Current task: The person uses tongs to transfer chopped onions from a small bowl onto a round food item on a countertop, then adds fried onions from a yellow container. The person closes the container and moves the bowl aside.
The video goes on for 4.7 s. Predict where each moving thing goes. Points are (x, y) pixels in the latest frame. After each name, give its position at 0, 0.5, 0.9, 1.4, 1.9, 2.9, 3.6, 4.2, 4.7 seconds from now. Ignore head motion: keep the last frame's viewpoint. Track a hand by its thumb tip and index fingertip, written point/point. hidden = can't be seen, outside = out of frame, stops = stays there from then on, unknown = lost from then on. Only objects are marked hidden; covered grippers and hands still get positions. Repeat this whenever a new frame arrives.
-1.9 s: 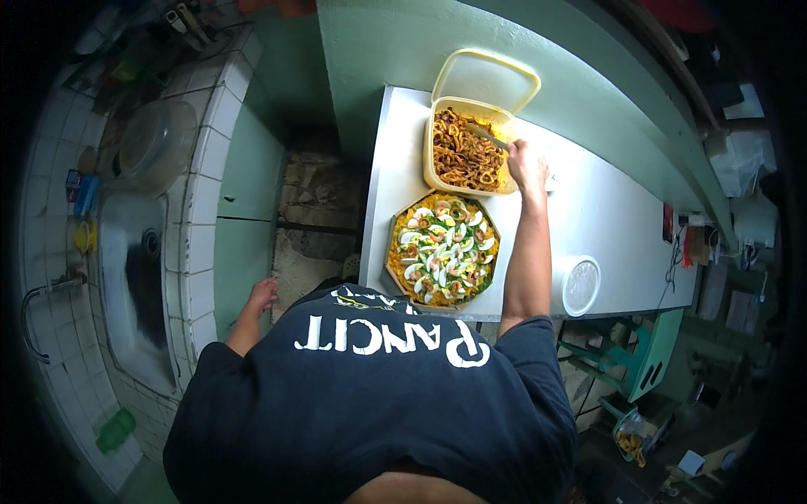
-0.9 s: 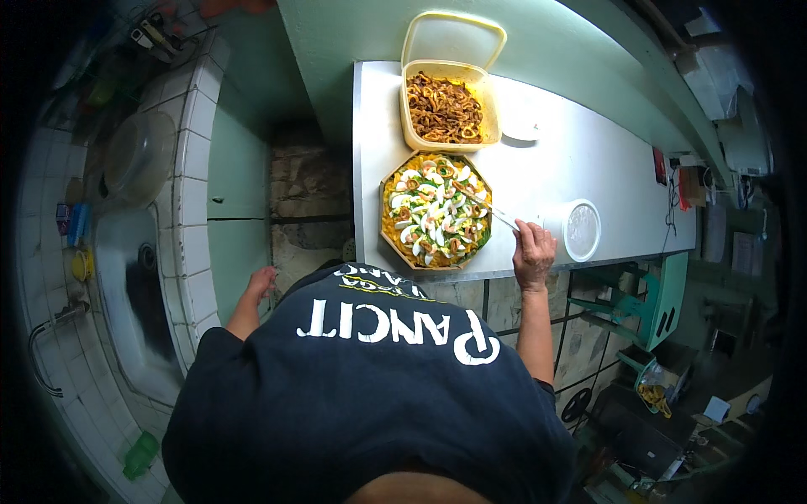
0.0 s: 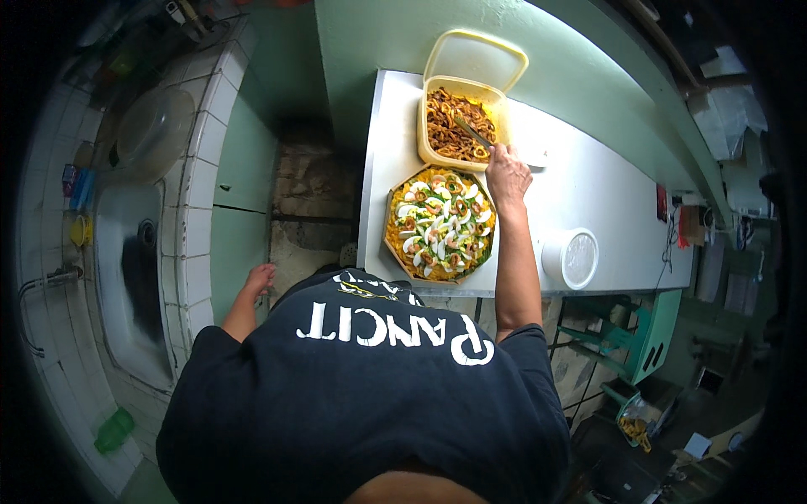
metal tongs: (478, 137) (480, 129) (487, 134) (464, 224) (461, 221) (492, 166) (489, 153) (479, 229) (477, 243)
right hand: (493, 149)/(498, 154) (500, 143)/(503, 147) (510, 148)/(511, 152) (484, 249)/(481, 247) (487, 243)/(487, 238) (513, 189)/(514, 187) (511, 169)/(512, 170) (509, 247)/(504, 246) (504, 260)/(501, 257)

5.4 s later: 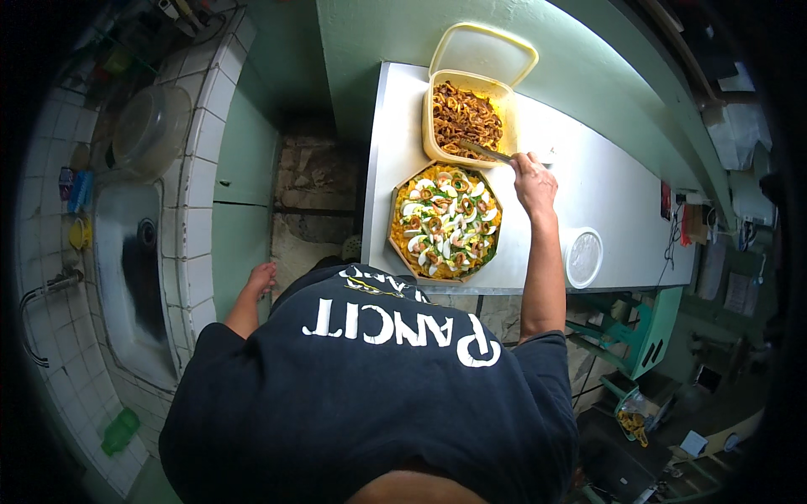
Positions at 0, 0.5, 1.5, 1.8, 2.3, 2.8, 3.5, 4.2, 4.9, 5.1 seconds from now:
metal tongs: (489, 152) (514, 156) (486, 126) (478, 102) (516, 148) (471, 139) (484, 145) (496, 134) (485, 263) (511, 236)
left hand: (274, 265)/(276, 264) (279, 254)/(280, 254) (274, 261)/(275, 258) (275, 257)/(276, 255) (275, 258)/(277, 257) (279, 248)/(281, 246) (272, 271)/(273, 269) (272, 263)/(273, 261) (274, 246)/(277, 245) (273, 251)/(275, 249)
right hand: (514, 163)/(519, 164) (538, 175)/(535, 174) (505, 131)/(509, 136) (496, 113)/(499, 117) (539, 170)/(536, 169) (494, 150)/(495, 151) (504, 148)/(507, 147) (521, 151)/(519, 152) (513, 280)/(512, 277) (538, 258)/(535, 253)

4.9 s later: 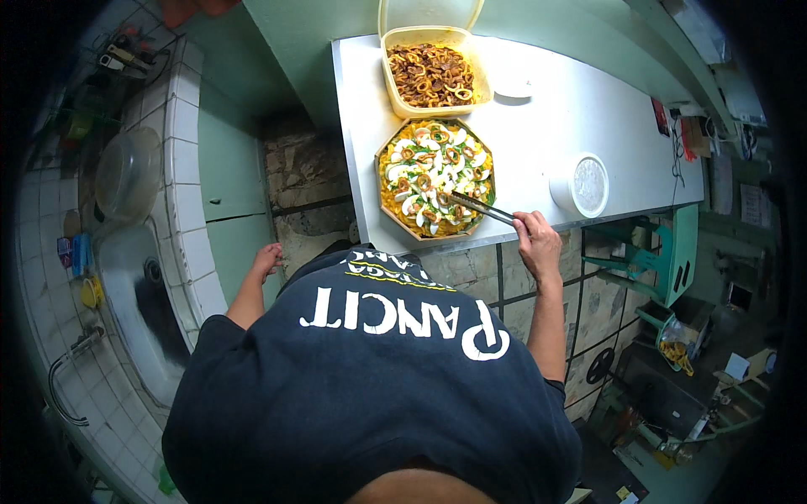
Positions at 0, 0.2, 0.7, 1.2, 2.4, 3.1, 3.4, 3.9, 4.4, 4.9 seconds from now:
metal tongs: (485, 209) (505, 175) (456, 94) (493, 181) (451, 87) (498, 196) (502, 182) (488, 154) (477, 149) (483, 147)
left hand: (278, 248)/(281, 246) (278, 253)/(281, 251) (279, 264)/(281, 262) (280, 259)/(283, 257) (279, 268)/(280, 266) (276, 243)/(279, 242) (275, 253)/(277, 252) (279, 254)/(282, 252) stops
right hand: (518, 221)/(517, 217) (538, 192)/(534, 188) (476, 94)/(483, 100) (526, 190)/(523, 188) (482, 94)/(480, 94) (526, 210)/(525, 209) (533, 198)/(530, 197) (516, 168)/(516, 169) (506, 159)/(507, 161) (513, 160)/(512, 160)

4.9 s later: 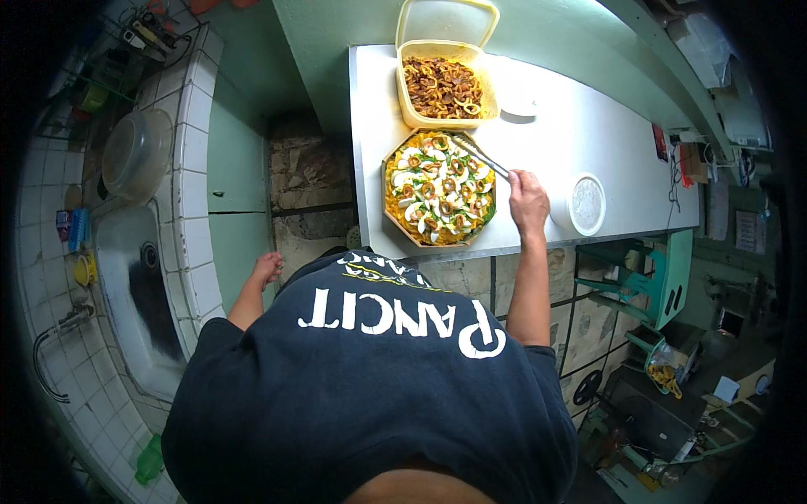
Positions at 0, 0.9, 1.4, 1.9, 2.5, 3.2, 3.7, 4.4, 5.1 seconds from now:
metal tongs: (487, 160) (497, 183) (493, 182) (506, 172) (492, 182) (500, 200) (475, 206) (483, 205) (455, 82)
left hand: (279, 255)/(281, 253) (277, 254)/(279, 252) (277, 254)/(280, 252) (278, 256)/(280, 255) (278, 256)/(281, 253) (282, 259)/(285, 257) (294, 286)/(296, 282) (294, 288)/(295, 285) (285, 284)/(286, 281)
right hand: (515, 174)/(514, 175) (528, 196)/(528, 198) (519, 196)/(518, 196) (535, 190)/(532, 189) (516, 195)/(515, 194) (526, 219)/(522, 216) (499, 219)/(500, 217) (515, 214)/(513, 212) (476, 93)/(483, 96)

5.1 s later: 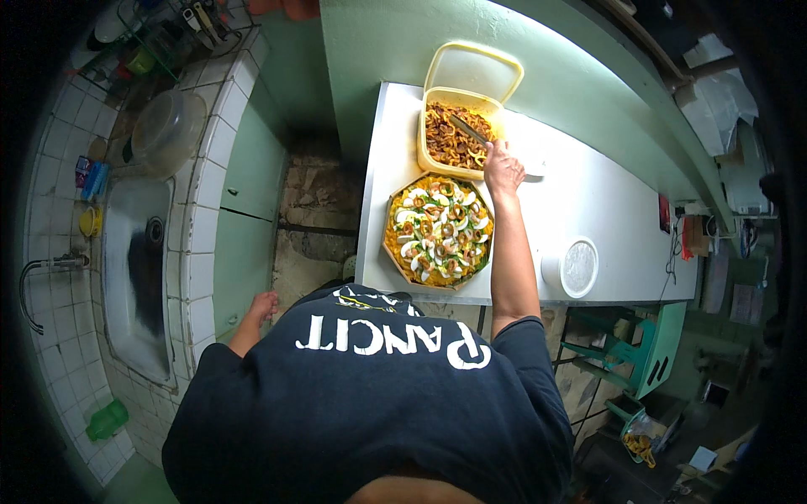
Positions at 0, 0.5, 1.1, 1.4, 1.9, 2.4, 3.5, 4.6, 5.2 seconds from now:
metal tongs: (472, 132) (478, 145) (480, 146) (462, 158) (484, 152) (474, 150) (460, 262) (497, 238) (496, 248)
left hand: (276, 293)/(278, 291) (277, 282)/(280, 281) (276, 280)/(277, 279) (276, 276)/(277, 275) (277, 273)/(279, 272) (275, 270)/(277, 270) (279, 297)/(280, 296) (458, 60)/(463, 40) (460, 65)/(468, 45)
right hand: (489, 146)/(496, 150) (497, 151)/(500, 155) (502, 148)/(498, 148) (473, 161)/(476, 161) (505, 158)/(509, 162) (493, 160)/(498, 166) (488, 273)/(486, 274) (513, 260)/(513, 259) (515, 272)/(513, 272)

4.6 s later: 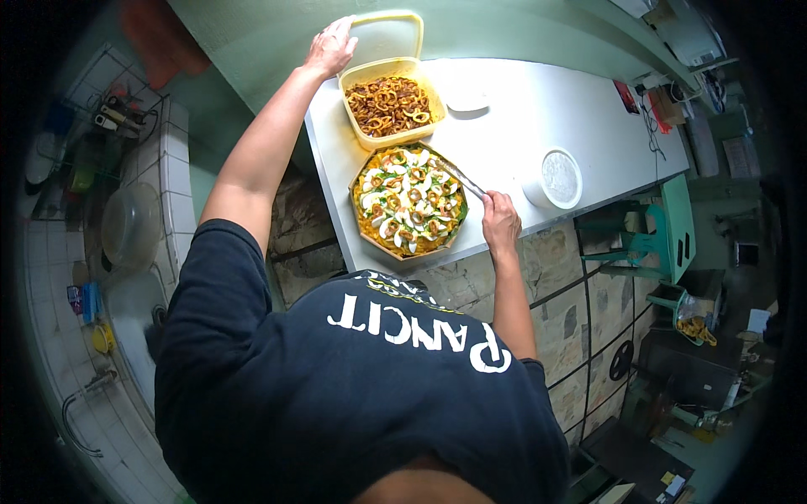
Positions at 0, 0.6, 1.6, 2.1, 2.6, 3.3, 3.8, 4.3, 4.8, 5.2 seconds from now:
metal tongs: (465, 183) (469, 193) (476, 227) (478, 237) (462, 248) (412, 114) (417, 114) (472, 172) (470, 176) (457, 167)
left hand: (353, 38)/(349, 18) (359, 41)/(358, 20) (334, 60)/(339, 41) (275, 158)/(275, 141) (283, 263)/(278, 256) (279, 286)/(278, 284) (270, 295)/(272, 296) (270, 302)/(271, 299) (271, 299)/(273, 297) (274, 292)/(276, 290)
right hand: (490, 197)/(490, 197) (496, 208)/(496, 208) (502, 243)/(502, 243) (501, 254)/(501, 254) (490, 260)/(490, 259) (433, 120)/(437, 117) (447, 116)/(451, 119) (499, 181)/(499, 177) (499, 186)/(499, 184) (483, 179)/(484, 176)

